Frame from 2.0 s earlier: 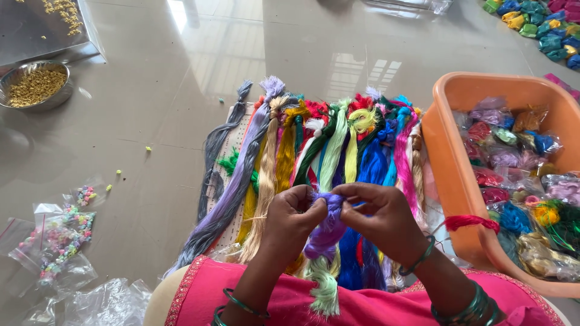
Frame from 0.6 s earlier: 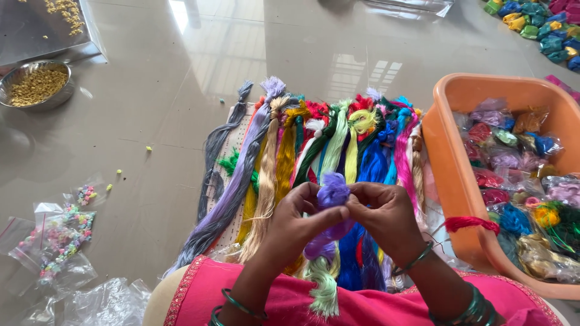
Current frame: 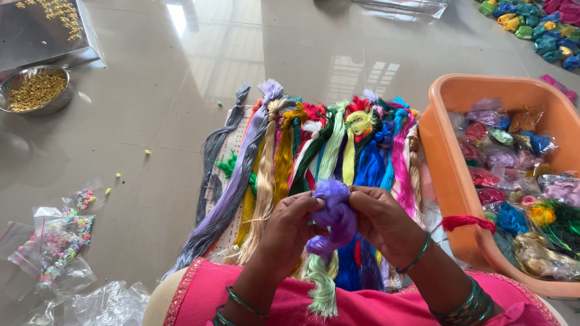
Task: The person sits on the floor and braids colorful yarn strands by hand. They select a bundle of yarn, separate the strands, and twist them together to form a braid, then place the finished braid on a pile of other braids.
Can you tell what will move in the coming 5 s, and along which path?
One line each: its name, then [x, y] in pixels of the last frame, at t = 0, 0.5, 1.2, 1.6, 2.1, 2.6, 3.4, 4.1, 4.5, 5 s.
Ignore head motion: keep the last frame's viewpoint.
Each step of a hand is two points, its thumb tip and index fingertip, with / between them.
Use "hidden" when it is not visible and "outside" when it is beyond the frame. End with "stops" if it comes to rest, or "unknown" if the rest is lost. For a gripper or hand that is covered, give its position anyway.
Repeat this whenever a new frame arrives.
violet yarn bundle: [337, 220] [340, 210] [350, 197] [358, 207] [337, 192] [319, 208] [316, 204] [344, 202] [375, 171] [417, 160]
left hand: [319, 199]/[328, 203] [311, 191]/[325, 192] [319, 214]/[303, 218] [331, 218]/[323, 210] [339, 221]/[349, 229] [303, 195]/[316, 197] [291, 190]/[300, 189] [294, 189]/[294, 188] [295, 189]/[293, 190] [299, 190]/[291, 185]
right hand: [353, 191]/[334, 196] [350, 189]/[330, 202] [380, 168]/[370, 179] [362, 174]/[352, 173] [368, 175]/[378, 145] [319, 234]/[328, 199] [332, 215]/[323, 214] [416, 172]/[401, 165] [460, 109]/[463, 99] [467, 141]/[454, 131]

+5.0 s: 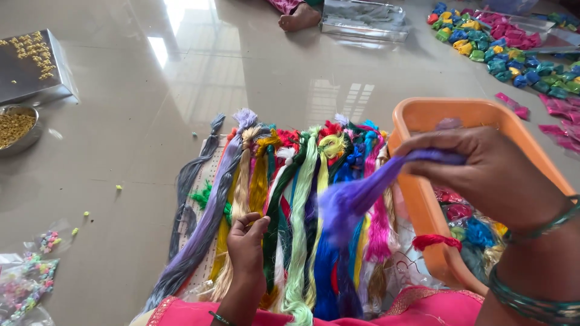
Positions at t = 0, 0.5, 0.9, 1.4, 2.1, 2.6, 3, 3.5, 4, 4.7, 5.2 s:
violet yarn bundle: [370, 188] [387, 209] [371, 208] [394, 179] [428, 177] [368, 177] [397, 175] [379, 174] [399, 178] [417, 168] [437, 167]
left hand: [266, 219]/[259, 215] [264, 220]/[260, 216] [330, 223]/[300, 172] [307, 220]/[299, 210] [313, 239]/[278, 174] [348, 178]/[357, 160] [292, 235]/[290, 228] [377, 176]/[366, 148] [303, 249]/[289, 229] [314, 231]/[312, 228] [312, 240]/[318, 252]
right hand: [412, 169]/[401, 159] [446, 193]/[426, 171] [394, 212]/[376, 196] [494, 130]/[484, 122] [462, 147]/[457, 136] [407, 170]/[396, 157] [491, 129]/[488, 119] [396, 165]/[392, 155] [495, 126]/[496, 114] [522, 117]/[522, 106] outside

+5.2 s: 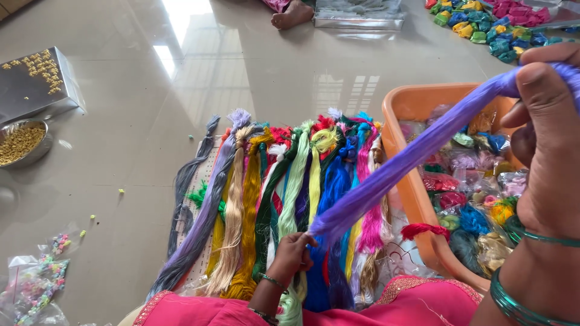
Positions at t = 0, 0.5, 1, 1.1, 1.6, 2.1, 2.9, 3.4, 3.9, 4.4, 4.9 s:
violet yarn bundle: [417, 152] [346, 183] [368, 163] [366, 167] [353, 168] [362, 170] [355, 161] [354, 174] [343, 169] [310, 188] [317, 203]
left hand: [307, 232]/[314, 244] [381, 196]/[348, 111] [295, 236]/[298, 230] [300, 234]/[301, 227] [336, 197]/[309, 107] [308, 242]/[310, 233] [356, 170]/[351, 139] [306, 238]/[308, 229] [348, 189]/[359, 183] [315, 204]/[322, 218] [330, 216]/[330, 220]
right hand: [526, 73]/[531, 68] [358, 169]/[348, 152] [413, 119]/[410, 103] [413, 118]/[409, 104] [377, 141]/[371, 126] [403, 122]/[398, 108] [377, 139]/[369, 129] [381, 132]/[372, 128] [369, 137]/[342, 144] [342, 150]/[319, 139] [332, 140]/[343, 172]

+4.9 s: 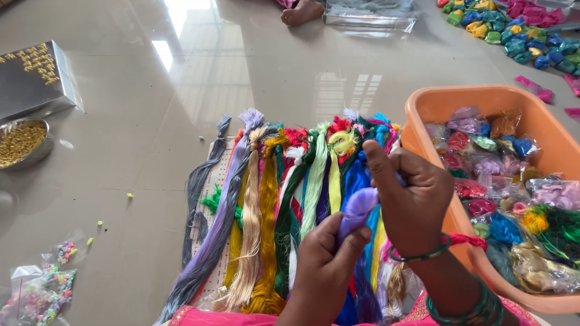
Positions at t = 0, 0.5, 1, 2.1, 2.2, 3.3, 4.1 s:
violet yarn bundle: [353, 216] [363, 218] [342, 211] [398, 174] [411, 169] [422, 169] [340, 212]
left hand: [367, 230]/[365, 234] [355, 230]/[369, 250] [323, 220]/[334, 233] [316, 231]/[319, 226] [311, 233]/[315, 225] [325, 228]/[329, 222] [352, 219]/[347, 197]
right hand: [372, 149]/[384, 184] [379, 144]/[396, 185] [333, 235]/[324, 213] [484, 130]/[481, 120] [512, 117]/[514, 116] [492, 124]/[495, 117] [349, 223]/[338, 199]

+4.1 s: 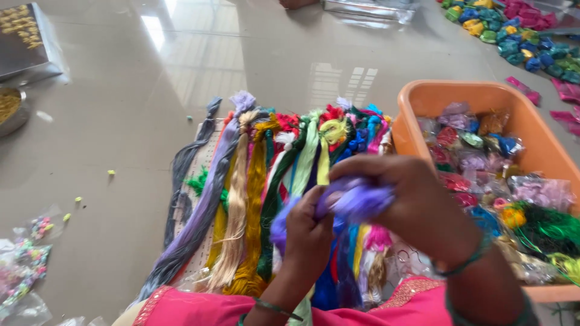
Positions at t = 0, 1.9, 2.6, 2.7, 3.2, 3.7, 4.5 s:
violet yarn bundle: [331, 199] [427, 158] [421, 155] [420, 155] [429, 149] [424, 160] [427, 156]
left hand: [342, 208]/[339, 186] [305, 236]/[307, 243] [291, 235]/[290, 236] [287, 233]/[287, 234] [294, 253]/[286, 219] [297, 254]/[289, 214] [298, 251]/[291, 217]

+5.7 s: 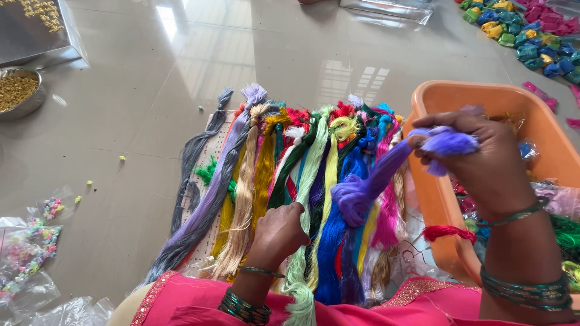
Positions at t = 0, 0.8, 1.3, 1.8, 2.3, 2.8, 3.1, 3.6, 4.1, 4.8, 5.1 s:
violet yarn bundle: [391, 163] [329, 192] [364, 156] [395, 145] [424, 141] [430, 156] [353, 176] [343, 170] [452, 179] [419, 152] [440, 163]
left hand: [307, 243]/[299, 213] [321, 194]/[323, 181] [297, 187]/[296, 175] [290, 193]/[285, 192] [289, 198]/[285, 193] [300, 197]/[291, 192] [349, 198]/[324, 158] [317, 187]/[320, 173] [321, 198]/[318, 185] [307, 186]/[311, 175] [303, 198]/[301, 175]
right hand: [421, 140]/[415, 127] [331, 196]/[323, 177] [427, 138]/[416, 120] [483, 109]/[478, 96] [533, 98]/[533, 92] [528, 95]/[541, 88] [356, 172]/[347, 148] [384, 161]/[370, 142] unknown

